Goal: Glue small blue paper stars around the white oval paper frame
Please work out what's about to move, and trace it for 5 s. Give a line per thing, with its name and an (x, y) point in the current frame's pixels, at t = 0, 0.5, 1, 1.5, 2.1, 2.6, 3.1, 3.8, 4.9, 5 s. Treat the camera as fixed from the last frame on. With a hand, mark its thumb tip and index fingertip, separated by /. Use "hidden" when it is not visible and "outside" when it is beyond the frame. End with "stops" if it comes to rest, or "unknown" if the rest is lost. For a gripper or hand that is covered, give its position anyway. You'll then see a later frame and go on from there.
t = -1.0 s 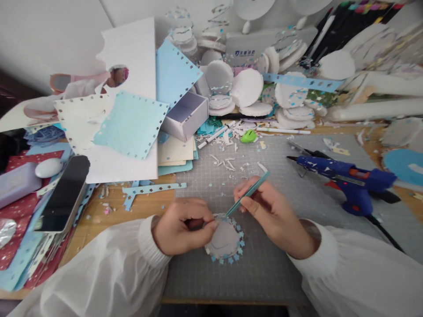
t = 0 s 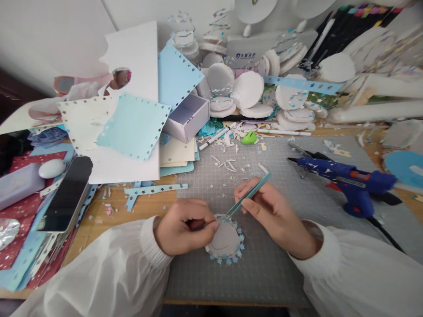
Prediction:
teal tweezers: (249, 195) (248, 196) (248, 195) (266, 179) (278, 170) (289, 190) (315, 210) (285, 211) (251, 210) (251, 208)
left hand: (219, 224)/(211, 239) (218, 224)/(210, 238) (219, 225)/(209, 239) (218, 224)/(210, 239) (208, 208)/(207, 233) (186, 188)/(184, 230) (190, 190)/(181, 232) (212, 213)/(217, 217) (211, 215)/(218, 230) (212, 215)/(220, 229)
right hand: (243, 198)/(241, 199) (241, 200)/(239, 201) (243, 197)/(241, 198) (256, 187)/(254, 182) (261, 167)/(269, 169) (266, 186)/(277, 190) (296, 205)/(304, 209) (263, 211)/(273, 216) (241, 211)/(253, 213) (241, 210)/(252, 212)

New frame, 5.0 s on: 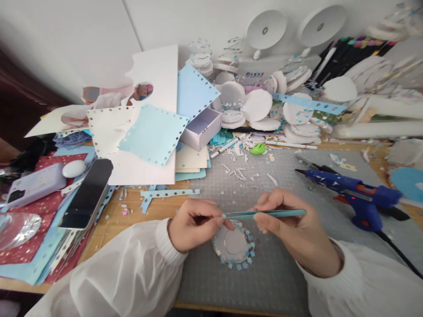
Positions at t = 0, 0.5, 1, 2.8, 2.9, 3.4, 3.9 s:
teal tweezers: (265, 214) (264, 213) (280, 202) (199, 222) (201, 225) (207, 239) (207, 242)
blue hot glue gun: (354, 190) (354, 190) (354, 190) hidden (342, 184) (296, 198) (296, 203)
small blue paper star: (223, 216) (225, 217) (237, 189) (214, 184) (217, 187) (230, 204) (230, 205)
left hand: (228, 218)/(234, 233) (229, 220)/(235, 232) (228, 213)/(235, 225) (213, 198)/(212, 216) (216, 201)/(214, 220) (229, 221)/(218, 241) (229, 222)/(219, 243)
right hand: (255, 215)/(266, 218) (259, 212)/(268, 217) (259, 202)/(267, 205) unknown

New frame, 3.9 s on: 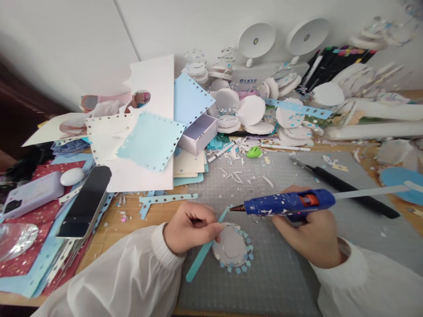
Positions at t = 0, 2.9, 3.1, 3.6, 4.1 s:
teal tweezers: (206, 247) (205, 238) (206, 243) (281, 211) (260, 203)
blue hot glue gun: (291, 204) (329, 184) stops
small blue paper star: (227, 209) (217, 198) (220, 202) (227, 213) (236, 226)
left hand: (227, 225)/(218, 247) (216, 211)/(209, 230) (213, 211)/(190, 227) (215, 208)/(211, 236) (227, 240)/(221, 247)
right hand: (273, 209)/(277, 204) (300, 310)/(263, 290) (218, 243)/(206, 235) (251, 206)/(248, 207) (255, 204)/(255, 207)

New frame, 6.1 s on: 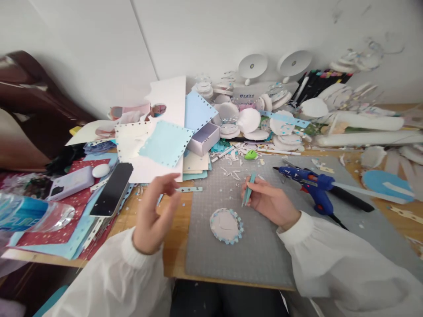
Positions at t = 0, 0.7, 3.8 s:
left hand: (178, 196)/(180, 178) (158, 276)/(186, 266) (75, 196)/(95, 187)

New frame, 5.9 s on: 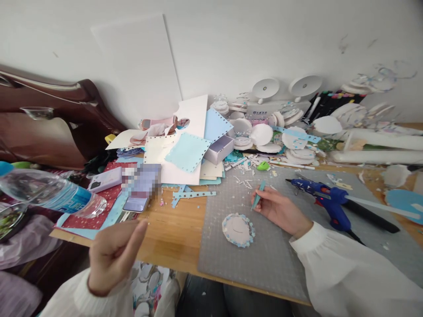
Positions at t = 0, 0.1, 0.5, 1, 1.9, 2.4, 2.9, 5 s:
teal tweezers: (258, 196) (258, 196) (259, 196) (258, 195) hidden hidden (261, 199) (266, 185)

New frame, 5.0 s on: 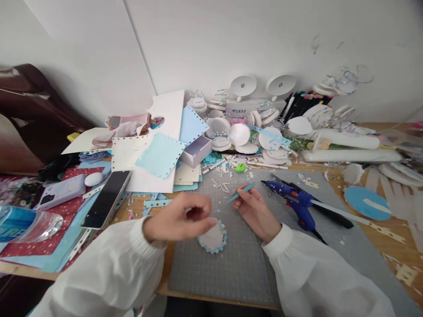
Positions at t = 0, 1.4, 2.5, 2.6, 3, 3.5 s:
teal tweezers: (240, 194) (248, 203) (244, 209) (243, 209) stops
right hand: (240, 191)/(241, 190) (236, 205)/(238, 202) (235, 210)/(237, 210) (233, 211)/(236, 211) (233, 210)/(238, 210) (234, 208)/(240, 208)

